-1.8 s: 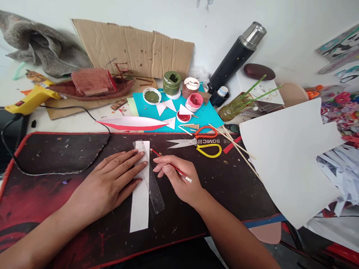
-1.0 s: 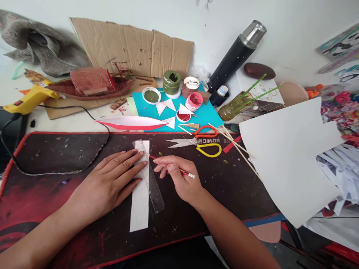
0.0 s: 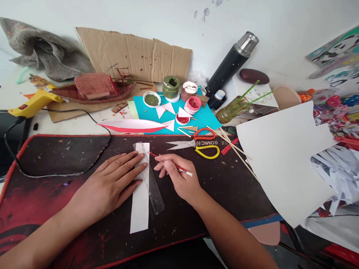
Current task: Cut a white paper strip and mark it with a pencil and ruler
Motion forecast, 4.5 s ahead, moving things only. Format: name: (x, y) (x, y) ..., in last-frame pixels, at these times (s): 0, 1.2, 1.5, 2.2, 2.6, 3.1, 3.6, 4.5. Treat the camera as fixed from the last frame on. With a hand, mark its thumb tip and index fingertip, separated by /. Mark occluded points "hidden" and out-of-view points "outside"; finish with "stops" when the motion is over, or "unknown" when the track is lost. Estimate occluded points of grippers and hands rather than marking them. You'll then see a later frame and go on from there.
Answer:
red pencil: (171, 164) (171, 165) (171, 165) (170, 165) (170, 164) (163, 157) stops
right hand: (164, 161)/(155, 161) (164, 162)/(154, 163) (164, 162)/(155, 163) (164, 162)/(154, 162) (164, 162)/(153, 162) (156, 154)/(147, 153) stops

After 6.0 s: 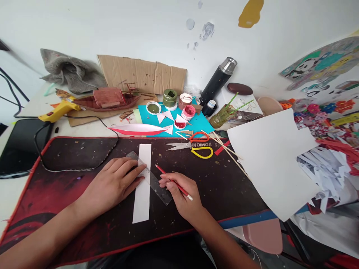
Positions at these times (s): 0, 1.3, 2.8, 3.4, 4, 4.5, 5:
clear plastic ruler: (149, 178) (158, 169) (140, 186) (139, 184) (136, 183) stops
white paper strip: (143, 183) (156, 176) stops
left hand: (142, 177)/(147, 165) (159, 187)/(164, 178) (135, 193)/(143, 175) (131, 190)/(138, 175) stops
right hand: (168, 181)/(159, 179) (175, 182)/(168, 177) (162, 187)/(154, 182) stops

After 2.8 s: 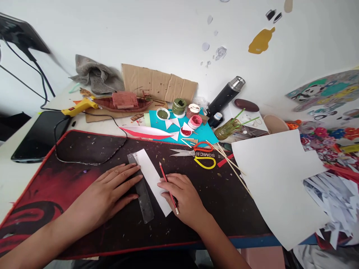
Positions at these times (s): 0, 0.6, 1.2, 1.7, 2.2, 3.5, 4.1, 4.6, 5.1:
right hand: (162, 192)/(155, 186) (163, 190)/(156, 185) (162, 191)/(157, 185) (162, 191)/(157, 184) (162, 191)/(157, 184) (150, 208)/(154, 185) stops

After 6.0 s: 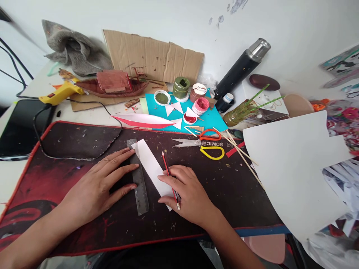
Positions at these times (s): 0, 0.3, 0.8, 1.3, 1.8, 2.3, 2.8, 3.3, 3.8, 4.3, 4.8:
red pencil: (171, 179) (170, 180) (173, 177) (175, 177) (158, 158) stops
right hand: (155, 201)/(157, 179) (155, 200)/(157, 179) (164, 183)/(159, 176) (167, 178)/(158, 175) (153, 151)/(143, 157) stops

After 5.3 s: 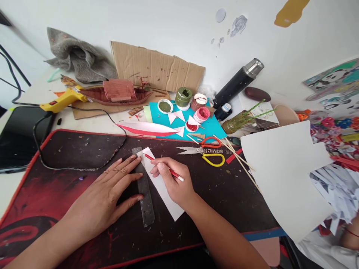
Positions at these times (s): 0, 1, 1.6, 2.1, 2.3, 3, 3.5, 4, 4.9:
red pencil: (164, 167) (162, 166) (163, 166) (162, 166) (162, 166) (161, 167) (163, 172) (167, 182) (174, 203)
clear plastic ruler: (143, 186) (143, 186) (143, 186) (143, 186) (143, 186) (143, 186) (143, 186) (143, 186) (147, 192)
left hand: (142, 197)/(143, 178) (142, 197)/(143, 178) (142, 197)/(142, 177) (142, 197)/(142, 178) (142, 197)/(142, 178) (142, 196)/(143, 178) (142, 197)/(142, 178) (142, 197)/(142, 178) (135, 189)/(143, 174)
right hand: (159, 163)/(150, 165) (157, 164)/(149, 164) (156, 166)/(149, 163) (156, 165)/(148, 163) (155, 165)/(147, 163) (154, 165)/(146, 164) (156, 169)/(148, 172) (163, 177)/(153, 187) (168, 202)/(156, 200)

